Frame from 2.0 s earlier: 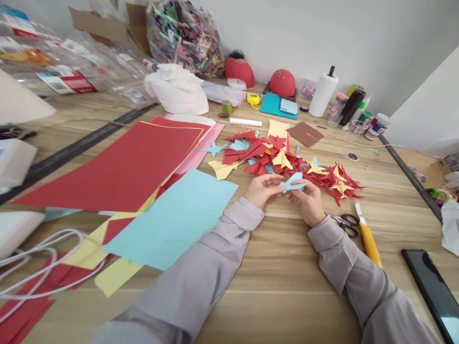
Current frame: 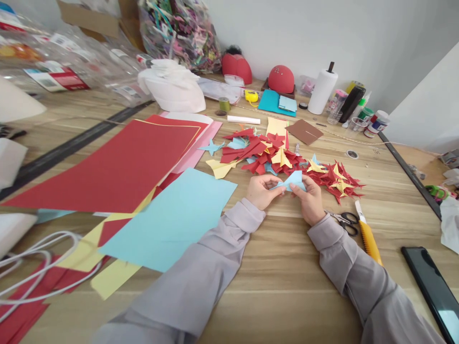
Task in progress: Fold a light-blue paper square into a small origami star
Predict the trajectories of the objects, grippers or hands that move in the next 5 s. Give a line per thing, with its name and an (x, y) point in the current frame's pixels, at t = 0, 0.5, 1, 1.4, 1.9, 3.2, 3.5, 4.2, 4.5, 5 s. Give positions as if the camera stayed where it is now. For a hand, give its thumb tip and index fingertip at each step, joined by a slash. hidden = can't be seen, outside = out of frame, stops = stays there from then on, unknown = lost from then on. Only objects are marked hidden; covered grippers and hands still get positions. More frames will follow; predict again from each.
left hand: (290, 188)/(284, 185) (290, 189)/(283, 185) (291, 191)/(283, 182) (291, 192)/(285, 182) (290, 188)/(283, 179) (289, 189)/(284, 178) (288, 184)/(283, 175) (290, 186)/(284, 179) (286, 178)/(282, 173) (285, 179)/(279, 174)
right hand: (290, 184)/(293, 178) (294, 182)/(294, 177) (286, 187)/(293, 177) (286, 187)/(291, 183) (296, 180)/(294, 182) (300, 177)/(292, 180) (303, 175)/(297, 178) (288, 186)/(293, 181) (292, 182)/(297, 181) (293, 181)/(299, 180)

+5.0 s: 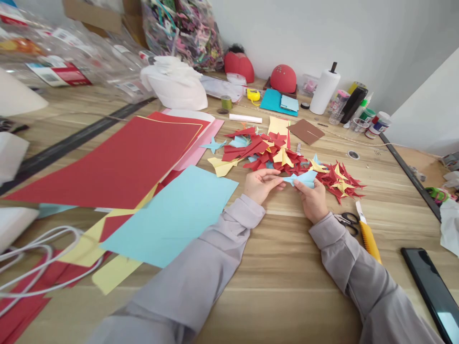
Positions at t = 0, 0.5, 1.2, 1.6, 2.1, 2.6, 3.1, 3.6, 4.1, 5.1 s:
left hand: (287, 178)/(280, 173) (284, 177)/(282, 171) (285, 179)/(280, 170) (286, 179)/(279, 172) (284, 178)/(280, 173) (281, 175)/(279, 173) (287, 179)/(280, 172) (286, 179)/(279, 173) (284, 177)/(280, 172) (280, 172)/(279, 169)

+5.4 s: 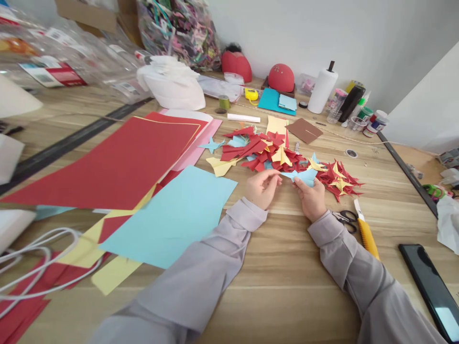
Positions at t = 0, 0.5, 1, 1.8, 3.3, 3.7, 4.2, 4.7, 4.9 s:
small light-blue folded paper piece: (301, 176) (284, 177) (279, 177) (275, 180) (276, 185) (275, 181) stops
left hand: (279, 176)/(281, 173) (293, 187)/(285, 168) (282, 180)/(279, 176) (286, 187)/(283, 184) (289, 189)/(284, 185) (287, 187)/(282, 183) (283, 184)/(280, 180) stops
right hand: (296, 178)/(300, 177) (284, 192)/(287, 170) (289, 183)/(294, 173) (285, 188)/(288, 185) (287, 189)/(288, 187) (289, 187)/(288, 183) (294, 186)/(285, 180) stops

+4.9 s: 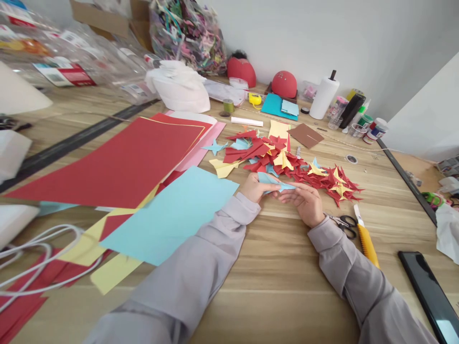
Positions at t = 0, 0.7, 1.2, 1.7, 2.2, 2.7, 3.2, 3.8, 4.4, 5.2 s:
small light-blue folded paper piece: (275, 182) (277, 188) (276, 190) (276, 190) (281, 193) (282, 192) (282, 190) (282, 191) (278, 195) (277, 198)
left hand: (285, 188)/(281, 184) (289, 193)/(287, 188) (275, 175)/(282, 188) (285, 199)/(286, 190) (286, 197)/(285, 193) (283, 193)/(284, 193) (282, 191)/(284, 193) (281, 190)/(283, 193) (286, 197)/(284, 190) (298, 198)/(292, 199)
right hand: (295, 188)/(287, 185) (289, 193)/(292, 192) (289, 193)/(291, 195) (289, 197)/(281, 199) (286, 196)/(281, 196) (283, 197)/(279, 192) (284, 194)/(281, 192) (284, 195)/(282, 194) (289, 191)/(288, 190) (288, 194)/(290, 192)

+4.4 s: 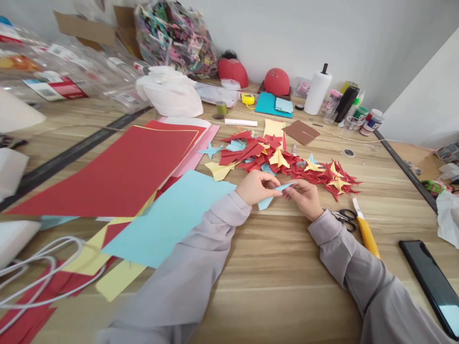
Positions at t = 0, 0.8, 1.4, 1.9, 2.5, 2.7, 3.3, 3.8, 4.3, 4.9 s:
small light-blue folded paper piece: (275, 193) (274, 196) (273, 196) (272, 197) (282, 186) (281, 188) (282, 189) (284, 188) (279, 193) (279, 194)
left hand: (283, 194)/(281, 188) (295, 195)/(289, 197) (292, 190)/(289, 194) (289, 191)/(286, 195) (279, 189)/(275, 196) (278, 189)/(274, 193) (277, 191)/(273, 195) (281, 190)/(277, 193) (275, 192)/(276, 193) (277, 195)/(276, 196)
right hand: (285, 189)/(285, 188) (285, 192)/(287, 190) (287, 189)/(288, 187) (287, 188)/(286, 189) (283, 191)/(282, 184) (283, 190)/(279, 188) (285, 190)/(280, 190) (285, 190)/(281, 187) (282, 194)/(277, 193) (281, 194)/(277, 194)

